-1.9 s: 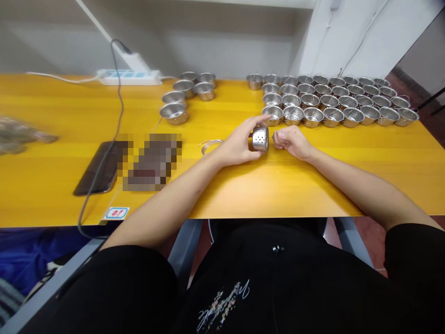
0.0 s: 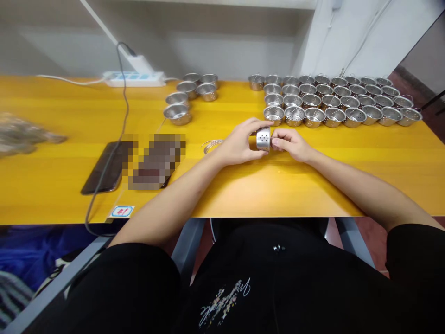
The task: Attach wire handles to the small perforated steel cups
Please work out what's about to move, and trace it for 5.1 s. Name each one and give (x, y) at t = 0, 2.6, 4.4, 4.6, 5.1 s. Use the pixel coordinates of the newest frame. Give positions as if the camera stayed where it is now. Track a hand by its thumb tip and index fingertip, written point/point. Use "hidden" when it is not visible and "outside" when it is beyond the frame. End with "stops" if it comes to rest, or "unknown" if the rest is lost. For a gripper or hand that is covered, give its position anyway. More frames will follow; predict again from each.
perforated steel cup: (264, 139) (252, 91) stops
perforated steel cup: (177, 113) (120, 18) (195, 77) (194, 77) (191, 75)
left hand: (270, 155)/(272, 126) (188, 60)/outside (221, 102)/(192, 64) (220, 103)/(187, 65) unknown
right hand: (270, 140)/(276, 147) (206, 136)/(204, 141) (221, 145)/(218, 147) (220, 135)/(216, 138) (211, 139)/(198, 134)

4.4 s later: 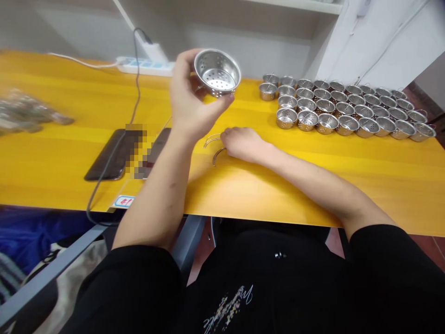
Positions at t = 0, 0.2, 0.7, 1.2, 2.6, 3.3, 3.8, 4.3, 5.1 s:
perforated steel cup: (217, 72) (216, 71) (214, 69) (212, 67) (275, 133) (281, 148) (286, 150) stops
right hand: (231, 143)/(227, 144) (231, 133)/(227, 135) (221, 135)/(208, 129) (223, 134)/(215, 129) (299, 145)/(304, 149) (303, 127)/(307, 148) (300, 148)/(306, 164) (301, 152)/(305, 169) (292, 154)/(302, 169)

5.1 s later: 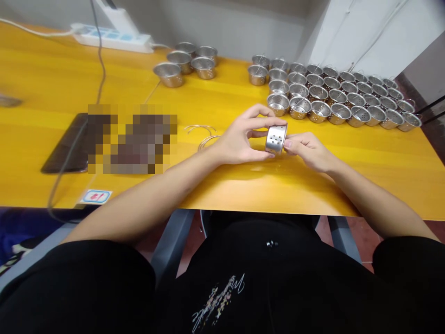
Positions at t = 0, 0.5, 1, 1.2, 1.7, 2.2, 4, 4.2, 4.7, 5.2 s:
perforated steel cup: (276, 138) (277, 142) (277, 143) (278, 143) (277, 143) (241, 98) (257, 87) stops
perforated steel cup: (204, 68) (204, 68) (204, 68) (204, 68) (204, 68) (204, 68) (194, 166) (223, 176) (229, 172) (242, 159)
curved wire handle: hidden hidden hidden hidden hidden hidden hidden hidden (217, 111) (270, 147)
left hand: (282, 164)/(286, 128) (276, 166)/(286, 130) (277, 168)/(286, 131) (276, 168)/(286, 132) (278, 167)/(286, 131) (253, 109)/(242, 90) (211, 192)/(215, 155) (232, 193)/(242, 163) (240, 189)/(228, 148) (249, 179)/(238, 130)
right hand: (282, 142)/(293, 159) (286, 147)/(297, 161) (285, 150)/(293, 163) (285, 149)/(294, 163) (286, 145)/(297, 160) (282, 137)/(279, 131) (218, 138)/(219, 137) (219, 130)/(219, 134) (220, 113)/(224, 113) (272, 143)/(274, 140)

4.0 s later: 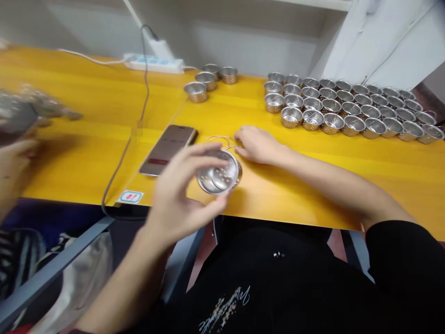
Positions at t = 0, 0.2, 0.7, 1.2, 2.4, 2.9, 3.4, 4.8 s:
perforated steel cup: (218, 173) (240, 183) (245, 179) (258, 167) (269, 132) (276, 157) (279, 156) (274, 161)
curved wire handle: hidden hidden (236, 122) (284, 156) (288, 153) (306, 157) hidden (294, 156)
left hand: (229, 197)/(236, 164) (247, 199)/(257, 171) (254, 195)/(244, 156) (263, 186)/(255, 140) (277, 146)/(278, 111) (272, 163)/(304, 141) (275, 154)/(308, 148) (270, 175)/(290, 156)
right hand: (235, 147)/(235, 146) (236, 139)/(235, 142) (239, 125)/(242, 124) (286, 153)/(287, 150) (296, 138)/(291, 146) (312, 157)/(316, 177) unknown

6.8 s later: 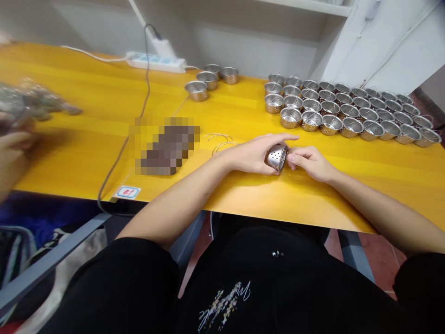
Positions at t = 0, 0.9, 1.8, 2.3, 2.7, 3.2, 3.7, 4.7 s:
perforated steel cup: (277, 158) (277, 159) (265, 135) (270, 115) stops
perforated steel cup: (197, 90) (197, 90) (197, 90) (197, 90) (197, 90) (196, 88) (181, 54) (208, 80)
left hand: (274, 172)/(298, 142) (277, 173)/(293, 156) (271, 146)/(268, 122) (272, 128)/(266, 97) (241, 111)/(222, 81) (220, 96)/(204, 93) (234, 79)/(203, 33) (239, 92)/(206, 43)
right hand: (286, 157)/(295, 171) (282, 161)/(296, 171) (287, 149)/(292, 143) (284, 155)/(285, 153) (283, 157)/(284, 156) (282, 159)/(283, 158) (242, 145)/(234, 139) (250, 151)/(243, 146)

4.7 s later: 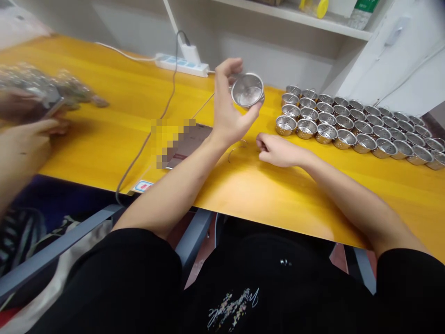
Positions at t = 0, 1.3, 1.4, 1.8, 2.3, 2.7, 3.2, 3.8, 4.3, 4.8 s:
perforated steel cup: (248, 91) (293, 156) (294, 154) (295, 156) (294, 153) (294, 153) (298, 159) (295, 156) (295, 157) (297, 159)
curved wire handle: hidden (309, 154) (310, 152) (311, 151) (310, 147) (311, 145) (311, 152) (313, 145) (308, 152) (305, 154)
left hand: (264, 102)/(240, 56) (292, 171)/(300, 133) (292, 170)/(299, 134) (292, 171)/(301, 136) (293, 170)/(303, 135) (293, 168)/(302, 141) (295, 175)/(303, 146) (291, 170)/(302, 145) (292, 173)/(305, 148) (300, 175)/(306, 150)
right hand: (264, 157)/(258, 152) (314, 151)/(308, 156) (315, 150)/(309, 156) (315, 149)/(309, 153) (307, 149)/(303, 149) (312, 147)/(307, 150) (308, 153)/(308, 156) (306, 154)/(304, 153) (304, 155)/(303, 157) (305, 157)/(300, 157)

